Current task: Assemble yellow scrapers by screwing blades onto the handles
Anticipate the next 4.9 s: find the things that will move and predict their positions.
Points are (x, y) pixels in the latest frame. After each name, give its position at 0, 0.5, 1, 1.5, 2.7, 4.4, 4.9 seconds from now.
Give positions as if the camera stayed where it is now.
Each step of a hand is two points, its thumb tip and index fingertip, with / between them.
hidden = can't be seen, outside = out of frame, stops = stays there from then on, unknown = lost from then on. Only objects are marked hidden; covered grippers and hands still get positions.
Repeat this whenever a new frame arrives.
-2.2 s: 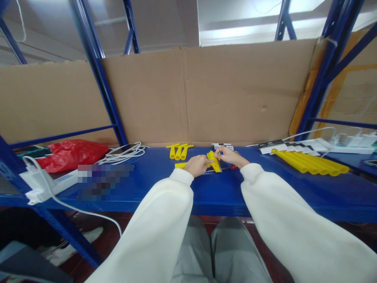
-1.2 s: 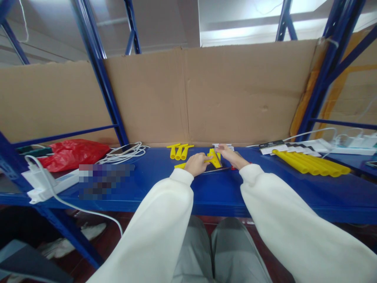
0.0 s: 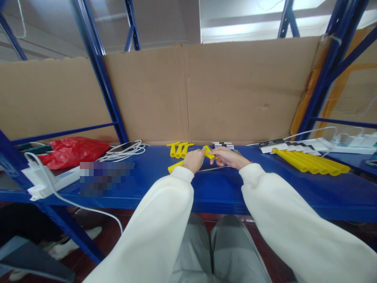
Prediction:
yellow scraper: (193, 160) (192, 159) (189, 158) (183, 147) (195, 166) stops
left hand: (201, 155)/(204, 148) (200, 155)/(204, 146) (197, 151)/(201, 144) (189, 133)/(186, 139) (204, 158)/(204, 157) stops
right hand: (206, 153)/(209, 156) (206, 155)/(212, 158) (217, 145)/(219, 152) (231, 154)/(227, 154) (229, 154)/(230, 155) (222, 149)/(223, 153) (210, 155)/(211, 159)

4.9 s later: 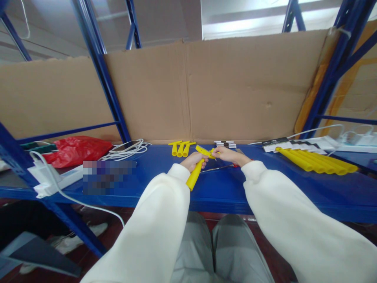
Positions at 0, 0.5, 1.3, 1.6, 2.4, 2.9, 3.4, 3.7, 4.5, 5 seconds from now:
left hand: (209, 158)/(208, 156) (207, 159)/(205, 157) (207, 158)/(206, 157) (205, 158)/(206, 157) (208, 159)/(206, 157) (211, 159)/(209, 156) (210, 159)/(210, 156) (211, 158)/(210, 155) (202, 152)/(199, 150) (199, 157)/(199, 156)
right hand: (212, 154)/(213, 158) (215, 154)/(215, 157) (220, 167)/(223, 168) (219, 169)/(223, 168) (217, 155)/(220, 159) (210, 154)/(214, 159) (210, 154)/(212, 160) (210, 153)/(211, 155) (218, 144)/(222, 148) (236, 167)/(236, 166)

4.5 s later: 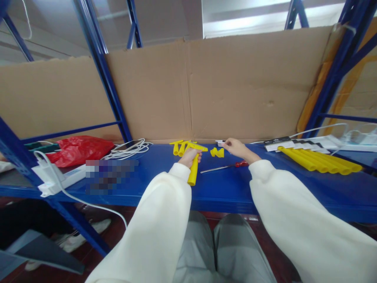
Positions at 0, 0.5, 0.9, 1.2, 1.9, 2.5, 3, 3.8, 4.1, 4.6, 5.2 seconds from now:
red-handled screwdriver: (225, 167) (225, 168) (224, 164) (228, 157) (228, 154) (228, 153) (224, 151) (224, 154) stops
left hand: (203, 151)/(201, 150) (201, 157)/(200, 156) (202, 157)/(199, 156) (202, 157)/(199, 156) (203, 158)/(200, 157) (202, 158)/(201, 158) (202, 156)/(200, 156) (199, 160)/(200, 158) stops
right hand: (219, 143)/(223, 147) (238, 166)/(238, 166) (235, 165)/(236, 163) (240, 156)/(239, 155) (239, 154)/(238, 152) (239, 154)/(237, 153) (238, 151)/(236, 150) (236, 153)/(235, 152) (235, 156)/(235, 154) stops

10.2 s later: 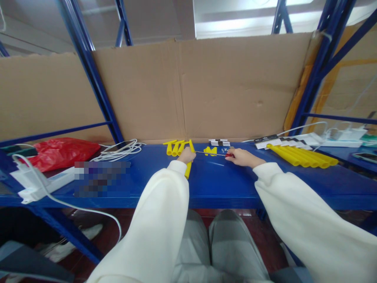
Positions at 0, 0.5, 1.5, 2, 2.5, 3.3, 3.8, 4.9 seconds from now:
left hand: (193, 156)/(195, 157) (192, 156)/(195, 158) (193, 156)/(196, 158) (193, 157)/(195, 156) (197, 156)/(198, 153) (195, 153)/(197, 142) (196, 155)/(201, 144) (199, 157)/(206, 149)

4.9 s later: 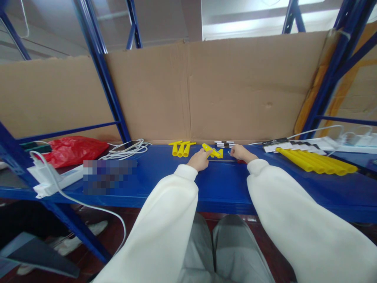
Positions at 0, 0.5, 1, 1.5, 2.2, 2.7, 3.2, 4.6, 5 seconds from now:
yellow scraper: (200, 160) (202, 159) (202, 159) (203, 159) (203, 159) (202, 158) (202, 159) (199, 152) (198, 156)
left hand: (205, 159)/(212, 151) (206, 158)/(214, 150) (207, 158)/(214, 151) (207, 159)/(216, 152) (207, 160)/(216, 152) (207, 157)/(215, 151) (207, 157)/(215, 151) (205, 147)/(208, 135) (204, 150)/(201, 139)
right hand: (231, 154)/(229, 155) (226, 150)/(227, 153) (218, 151)/(219, 154) (219, 153)/(219, 154) (217, 154)/(218, 147) (217, 149)/(222, 154) (218, 149)/(223, 154) (235, 144)/(235, 146) unknown

